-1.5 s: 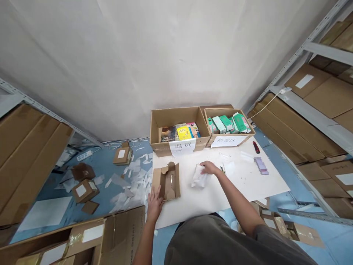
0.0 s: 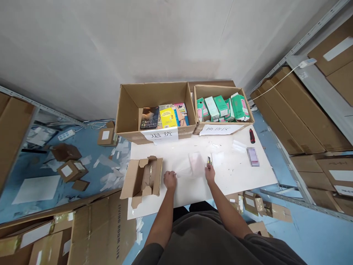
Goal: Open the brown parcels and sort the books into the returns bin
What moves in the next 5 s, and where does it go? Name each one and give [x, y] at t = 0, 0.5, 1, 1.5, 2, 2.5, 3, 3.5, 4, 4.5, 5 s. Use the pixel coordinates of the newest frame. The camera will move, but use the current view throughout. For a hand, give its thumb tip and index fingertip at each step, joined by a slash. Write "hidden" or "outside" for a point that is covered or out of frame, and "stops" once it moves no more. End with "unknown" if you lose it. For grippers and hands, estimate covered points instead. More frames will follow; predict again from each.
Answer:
translucent plastic wrap: [190, 166] [182, 168] [186, 169] [189, 172] [182, 168] [184, 177] stops
small pink book: [196, 163] [193, 160] [198, 160] [199, 158] [197, 159] [195, 160] [207, 145] [209, 140] [203, 135] [204, 144] [194, 139]
left hand: [174, 174]/[175, 174] [170, 179]/[172, 178] [165, 180]/[166, 179] [180, 183]/[180, 174] [170, 170]/[168, 162] [194, 169]/[193, 163] [212, 160]/[204, 142] [219, 167]/[210, 138] [231, 164]/[218, 142] [219, 175]/[208, 143] [220, 168]/[210, 149]
right hand: [206, 167]/[205, 164] [191, 169]/[190, 168] [200, 175]/[199, 176] [203, 165]/[206, 157] [206, 161]/[205, 156] [203, 161]/[202, 158] [226, 154]/[221, 142] [248, 170]/[237, 140] [229, 168]/[226, 150] [239, 167]/[230, 147] [217, 172]/[215, 157]

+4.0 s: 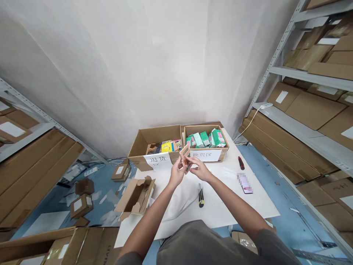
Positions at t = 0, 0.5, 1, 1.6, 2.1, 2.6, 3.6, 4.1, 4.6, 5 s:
translucent plastic wrap: [180, 200] [180, 200] [180, 200] [180, 200] [180, 200] [180, 200] [183, 193] [150, 183] [146, 192] [143, 199]
small pink book: [185, 155] [187, 163] [180, 160] [171, 163] [160, 151] stops
left hand: [189, 165]/[184, 153] [180, 171]/[177, 154] [182, 168]/[178, 157] [156, 166]/[156, 156] [150, 150]/[148, 146] [167, 200]/[166, 193] [184, 195]/[183, 194] [129, 209]/[134, 202] [131, 217]/[133, 209] [131, 220]/[131, 216]
right hand: [190, 170]/[187, 157] [195, 168]/[193, 157] [182, 172]/[179, 161] [169, 164]/[171, 156] [167, 149]/[170, 145] [203, 183]/[204, 180] [181, 194]/[183, 191] [148, 184]/[151, 181] unknown

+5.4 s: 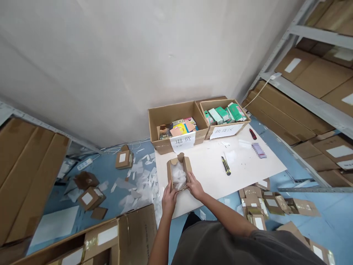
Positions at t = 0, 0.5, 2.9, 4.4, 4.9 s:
small open cardboard box: [179, 173] [246, 164] hidden hidden hidden
translucent plastic wrap: [178, 175] [238, 165] hidden hidden hidden
left hand: [176, 193]/[178, 191] [238, 183]/[239, 181] unknown
right hand: [188, 187]/[186, 188] [248, 181]/[245, 181] [170, 235]/[160, 224] outside outside

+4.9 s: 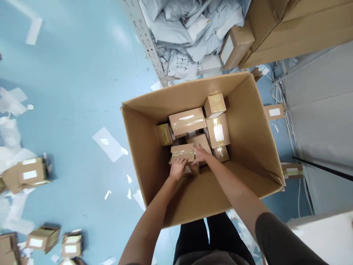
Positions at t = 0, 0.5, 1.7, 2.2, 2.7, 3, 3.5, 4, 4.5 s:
taped brown parcel: [183, 155] [184, 157] outside outside outside outside outside outside outside
left hand: [184, 166]/[189, 160] [182, 173]/[180, 154] outside outside outside outside outside outside outside

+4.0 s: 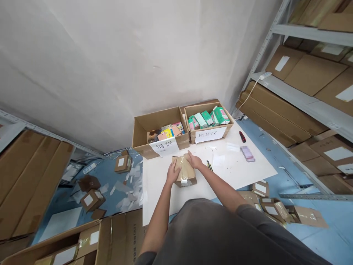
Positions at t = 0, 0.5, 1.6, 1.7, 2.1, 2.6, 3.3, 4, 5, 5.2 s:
black and yellow utility knife: [210, 166] [210, 166] [210, 166] [210, 166] [210, 166] [210, 166] [210, 170] [183, 164] [184, 171] [187, 178]
left hand: [180, 167]/[175, 159] [178, 171]/[170, 161] [176, 166]/[169, 157] [177, 163]/[170, 156] [181, 178]/[174, 164] unknown
right hand: [187, 159]/[188, 151] [190, 167]/[192, 156] [187, 158]/[189, 150] [186, 156]/[187, 150] [192, 175]/[188, 161] [185, 165]/[185, 156] [211, 174]/[212, 169] [184, 168]/[182, 160] [179, 183]/[182, 171] [181, 188]/[183, 177]

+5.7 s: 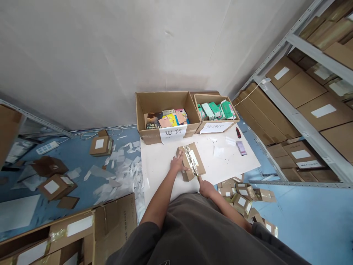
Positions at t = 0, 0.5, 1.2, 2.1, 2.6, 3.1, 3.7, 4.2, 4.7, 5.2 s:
taped brown parcel: [191, 161] [189, 160] [189, 160] [189, 160] [190, 160] [190, 160] [191, 163] [192, 163] [192, 162] [204, 158]
black and yellow utility knife: [199, 178] [208, 162] [207, 149] [214, 159] [214, 160] [215, 164] [219, 161] [214, 161] [216, 151] [218, 142]
left hand: [190, 171]/[184, 151] [192, 168]/[181, 153] [201, 171]/[198, 160] [198, 172]/[197, 162] [198, 173]/[198, 161] [199, 173]/[198, 161] [197, 164]/[195, 151] [198, 162]/[196, 153] [199, 159]/[194, 151] [201, 162]/[198, 154]
right hand: [203, 190]/[198, 180] [200, 166]/[210, 159] [199, 157]/[204, 146] [208, 160]/[207, 162] [208, 161]/[211, 165] [208, 166]/[212, 169] [216, 162]/[213, 165] [211, 164]/[210, 160] unknown

